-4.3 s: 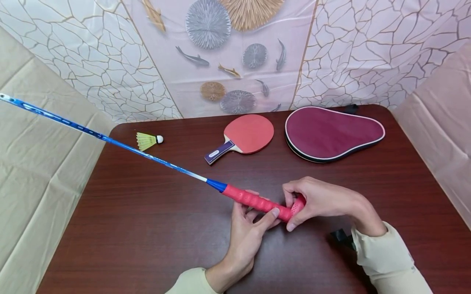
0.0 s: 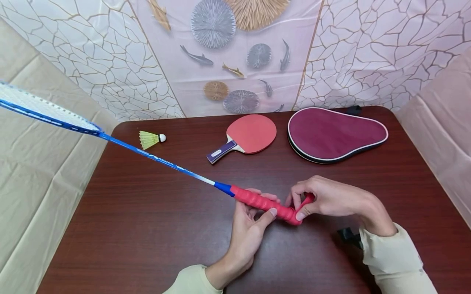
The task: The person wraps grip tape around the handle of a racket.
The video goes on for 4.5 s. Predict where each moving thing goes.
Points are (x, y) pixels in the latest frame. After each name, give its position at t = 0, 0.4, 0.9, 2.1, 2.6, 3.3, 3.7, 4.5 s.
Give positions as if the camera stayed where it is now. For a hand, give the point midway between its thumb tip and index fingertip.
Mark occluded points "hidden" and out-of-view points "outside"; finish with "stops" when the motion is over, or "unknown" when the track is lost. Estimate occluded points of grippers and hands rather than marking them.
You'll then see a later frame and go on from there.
blue and white badminton racket: (137, 151) (151, 150) (150, 149) (112, 158) (117, 154) (109, 150) (114, 157) (121, 155)
red grip tape: (301, 207) (302, 211) (301, 211) (297, 195) (296, 192) (293, 193) (289, 196) (295, 193)
left hand: (272, 200) (274, 200) (273, 201) (270, 195) (265, 190) (261, 188) (263, 191) (265, 192)
right hand: (301, 214) (302, 221) (300, 221) (298, 200) (296, 198) (292, 202) (289, 204) (294, 200)

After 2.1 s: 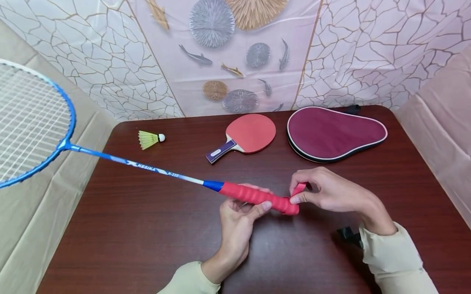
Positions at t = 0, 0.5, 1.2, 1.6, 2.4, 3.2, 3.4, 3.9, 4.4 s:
blue and white badminton racket: (110, 158) (115, 154) (108, 150) (112, 157) (119, 155) (147, 104) (146, 116) (132, 129) (134, 128)
red grip tape: (297, 194) (296, 192) (292, 193) (289, 195) (294, 193) (295, 205) (293, 210) (291, 212) (290, 214)
left hand: (270, 195) (264, 190) (260, 188) (262, 191) (264, 191) stops
right hand: (297, 200) (295, 198) (291, 201) (289, 204) (293, 200) (294, 210) (294, 213) (293, 214) (298, 210)

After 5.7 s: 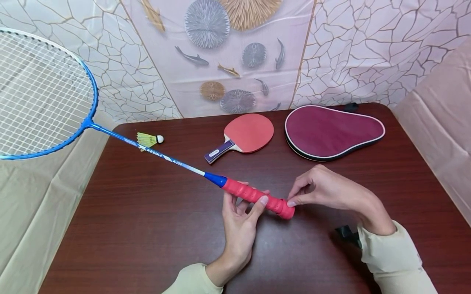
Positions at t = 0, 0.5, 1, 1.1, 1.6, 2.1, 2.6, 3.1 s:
blue and white badminton racket: (127, 141) (134, 138) (138, 139) (140, 137) (149, 134) (148, 151) (184, 173) hidden
red grip tape: (286, 208) (286, 211) (285, 205) (285, 206) (289, 204) (288, 192) (315, 195) hidden
left hand: (260, 190) (262, 191) (259, 186) (260, 186) (266, 183) (274, 182) (241, 190) unknown
right hand: (293, 204) (296, 210) (293, 208) (293, 208) (295, 206) (281, 192) (305, 198) unknown

